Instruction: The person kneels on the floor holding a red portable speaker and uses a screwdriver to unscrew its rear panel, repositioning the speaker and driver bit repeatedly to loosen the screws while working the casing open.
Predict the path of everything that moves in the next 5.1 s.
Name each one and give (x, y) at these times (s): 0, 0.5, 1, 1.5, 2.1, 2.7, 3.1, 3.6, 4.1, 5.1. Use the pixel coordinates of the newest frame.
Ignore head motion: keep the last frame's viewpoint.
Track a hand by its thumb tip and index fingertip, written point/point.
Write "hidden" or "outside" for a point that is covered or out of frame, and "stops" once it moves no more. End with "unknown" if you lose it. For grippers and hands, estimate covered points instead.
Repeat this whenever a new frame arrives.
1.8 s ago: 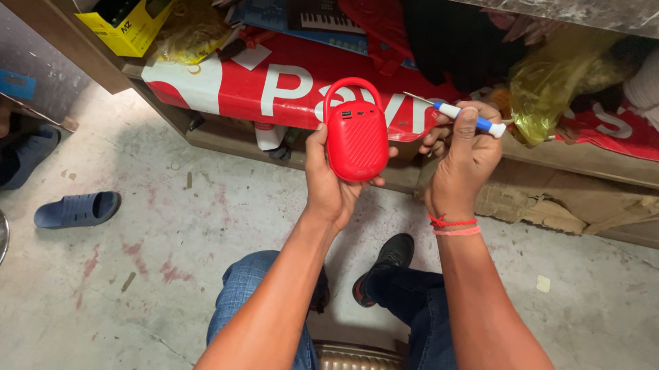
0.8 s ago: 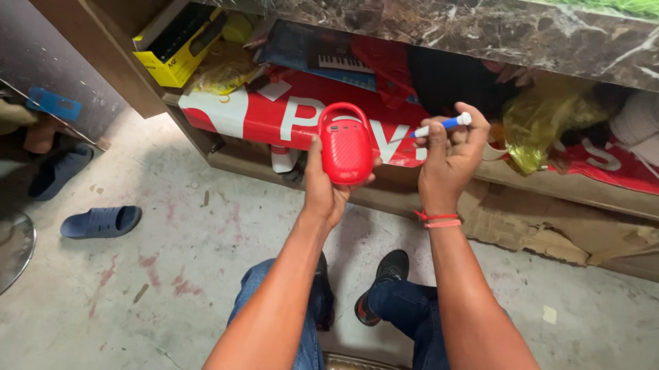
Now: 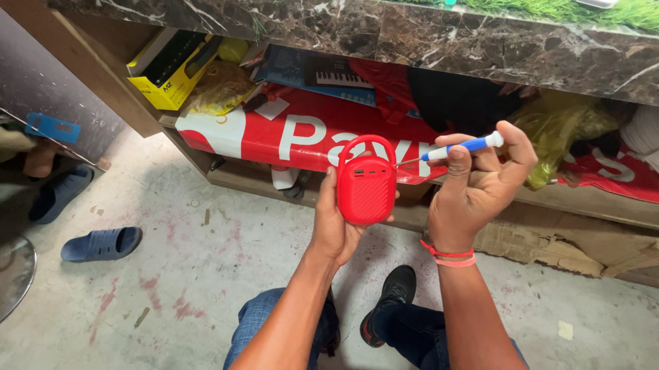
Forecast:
red portable speaker: (366, 186) (358, 187) (352, 189) (356, 180) (354, 184) (328, 186) (322, 188) (307, 190) stops
blue and white screwdriver: (456, 150) (446, 151) (438, 152) (406, 178) (414, 170) (380, 191) (375, 197) (358, 216) (346, 235) (361, 202)
red oval speaker cover: hidden hidden hidden (359, 185) (357, 188) (334, 188) (326, 188) (312, 187) (303, 188) (307, 183)
left hand: (328, 167)/(376, 165) (331, 169)/(371, 168) (330, 172)/(349, 166) (323, 169)/(341, 152) (321, 163)/(342, 144) (298, 165)/(317, 154) (285, 170)/(307, 157) (276, 171)/(293, 166) (270, 174)/(290, 171) (275, 171)/(289, 165)
right hand: (458, 146)/(499, 130) (445, 145)/(480, 129) (438, 143)/(468, 123) (378, 187)/(380, 167) (397, 167)/(384, 172) (377, 185)/(368, 192) (363, 199)/(360, 195) (344, 214)/(342, 207) (331, 229)/(328, 216) (356, 196)/(344, 195)

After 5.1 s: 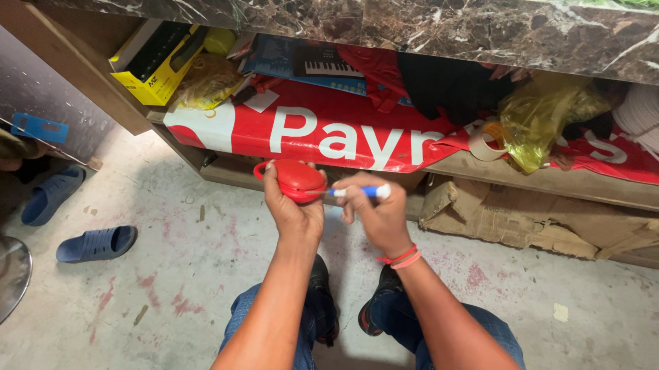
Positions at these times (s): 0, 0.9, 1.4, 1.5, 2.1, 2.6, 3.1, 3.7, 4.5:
red portable speaker: (295, 182) (322, 173) (330, 168) stops
blue and white screwdriver: (354, 192) (393, 156) (365, 163) stops
red oval speaker cover: (300, 176) (329, 171) (342, 166) stops
left hand: (266, 164)/(280, 158) (313, 160)/(306, 138) (345, 173)/(320, 136) (346, 174)/(322, 136) (341, 175)/(320, 133) (339, 175)/(322, 133) (339, 173)/(321, 133) (337, 172)/(325, 134) (337, 171)/(329, 135)
right hand: (349, 187)/(336, 186) (398, 156)/(383, 142) (334, 202)/(353, 144) (335, 203)/(354, 145) (337, 200)/(354, 147) (338, 199)/(355, 147) (338, 198)/(355, 147) (339, 197)/(355, 147) (341, 193)/(356, 146)

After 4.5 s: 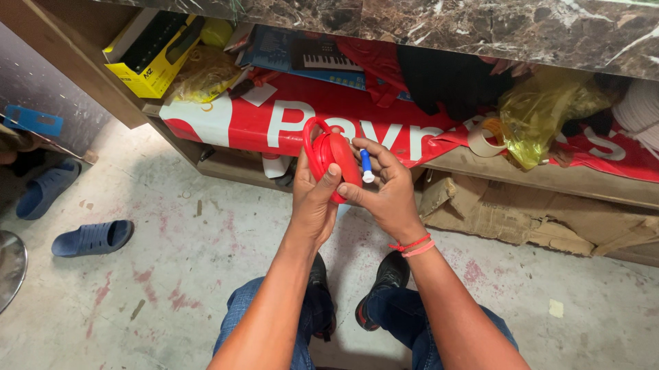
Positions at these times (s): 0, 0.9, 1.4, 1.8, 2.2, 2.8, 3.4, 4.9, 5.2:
red portable speaker: (331, 161) (337, 166) (338, 180) (338, 179) (339, 181) (340, 181) (337, 173) stops
red oval speaker cover: (343, 160) (344, 171) (341, 184) (341, 183) (342, 185) (344, 185) (341, 178) (342, 174) (346, 171)
left hand: (335, 166)/(327, 130) (327, 153)/(345, 136) (301, 150)/(348, 150) (309, 151)/(347, 152) (314, 150)/(356, 153) (321, 151)/(354, 154) (324, 152)/(341, 145) (318, 148)/(336, 140) (321, 150)/(344, 144)
right hand: (339, 188)/(355, 141) (335, 206)/(359, 136) (341, 226)/(352, 148) (344, 219)/(355, 154) (339, 227)/(350, 147) (338, 220)/(345, 149) (331, 209)/(345, 145) (332, 205)/(351, 142) (340, 202)/(357, 139)

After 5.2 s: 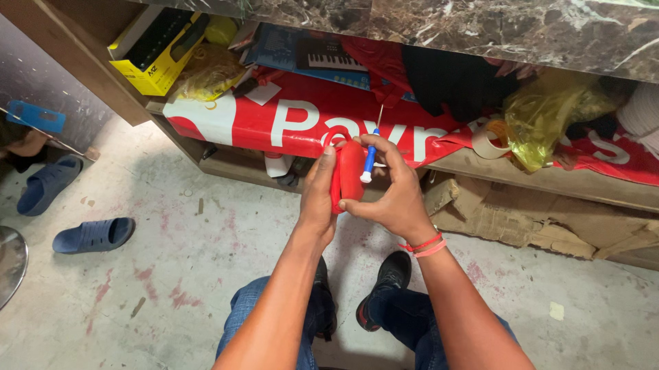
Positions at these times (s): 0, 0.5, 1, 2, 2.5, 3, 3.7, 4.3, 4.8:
blue and white screwdriver: (371, 153) (378, 149) (406, 152) (449, 155) (439, 160) (454, 146) (418, 185) (411, 189) (406, 190)
red oval speaker cover: (351, 172) (363, 162) (385, 149) (418, 147) (410, 157) (410, 131) stops
left hand: (325, 150)/(348, 144) (311, 147)/(341, 139) (305, 148)/(343, 147) (301, 146)/(340, 147) (294, 151)/(328, 151) (295, 150)/(336, 148) (311, 148)/(351, 154) stops
right hand: (344, 203)/(361, 139) (346, 194)/(371, 130) (396, 157)/(394, 126) (426, 143)/(426, 142) (413, 152)/(418, 152) (442, 137)/(439, 135) (407, 185)/(456, 161) (397, 193)/(439, 181) (392, 194)/(432, 183)

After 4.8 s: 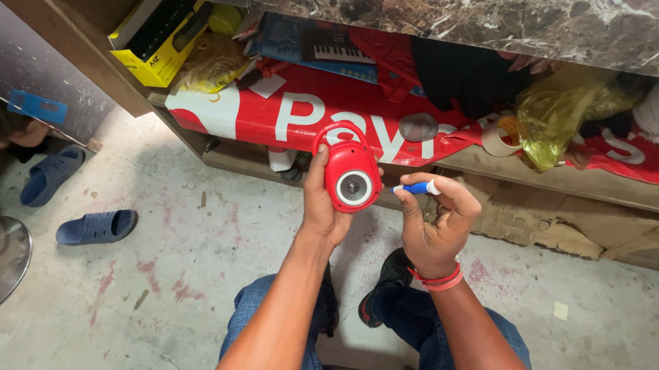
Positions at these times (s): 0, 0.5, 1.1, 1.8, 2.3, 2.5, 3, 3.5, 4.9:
blue and white screwdriver: (414, 188) (402, 191) (399, 186) (395, 185) (395, 186) (393, 186) (411, 185) (419, 182) (412, 182)
left hand: (319, 144)/(361, 147) (319, 144)/(359, 146) (318, 146)/(354, 145) (315, 146)/(352, 146) (315, 146)/(351, 145) (313, 145)/(351, 144) (307, 145)/(349, 145) (326, 148)/(368, 154) (332, 149)/(369, 157)
right hand: (398, 192)/(441, 182) (388, 194)/(423, 187) (392, 193)/(415, 182) (395, 188)/(409, 179) (391, 189)/(408, 181) (394, 189)/(406, 178) (409, 192)/(439, 183) (418, 187)/(462, 188) (410, 190)/(449, 192)

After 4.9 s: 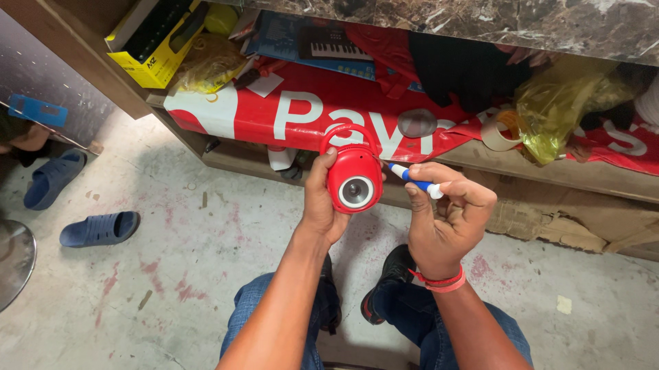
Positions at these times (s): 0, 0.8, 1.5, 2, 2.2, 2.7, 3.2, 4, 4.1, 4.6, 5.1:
blue and white screwdriver: (411, 178) (410, 178) (402, 182) (402, 180) (410, 183) (401, 183) (400, 177) (416, 177) (419, 181) (402, 111) outside
left hand: (331, 147)/(368, 154) (331, 147)/(368, 152) (332, 147)/(368, 152) (332, 148)/(370, 154) (331, 148)/(366, 151) (330, 148)/(365, 151) (327, 148)/(361, 150) (336, 152)/(367, 155) (336, 154)/(367, 157) (335, 147)/(360, 146) (344, 150)/(363, 146)
right hand: (409, 187)/(449, 188) (408, 186)/(447, 186) (398, 191)/(425, 193) (396, 187)/(412, 194) (401, 186)/(426, 179) (390, 192)/(417, 190) (405, 183)/(416, 185) (404, 179)/(406, 165) (410, 182)/(410, 169) (400, 126)/(399, 123) outside

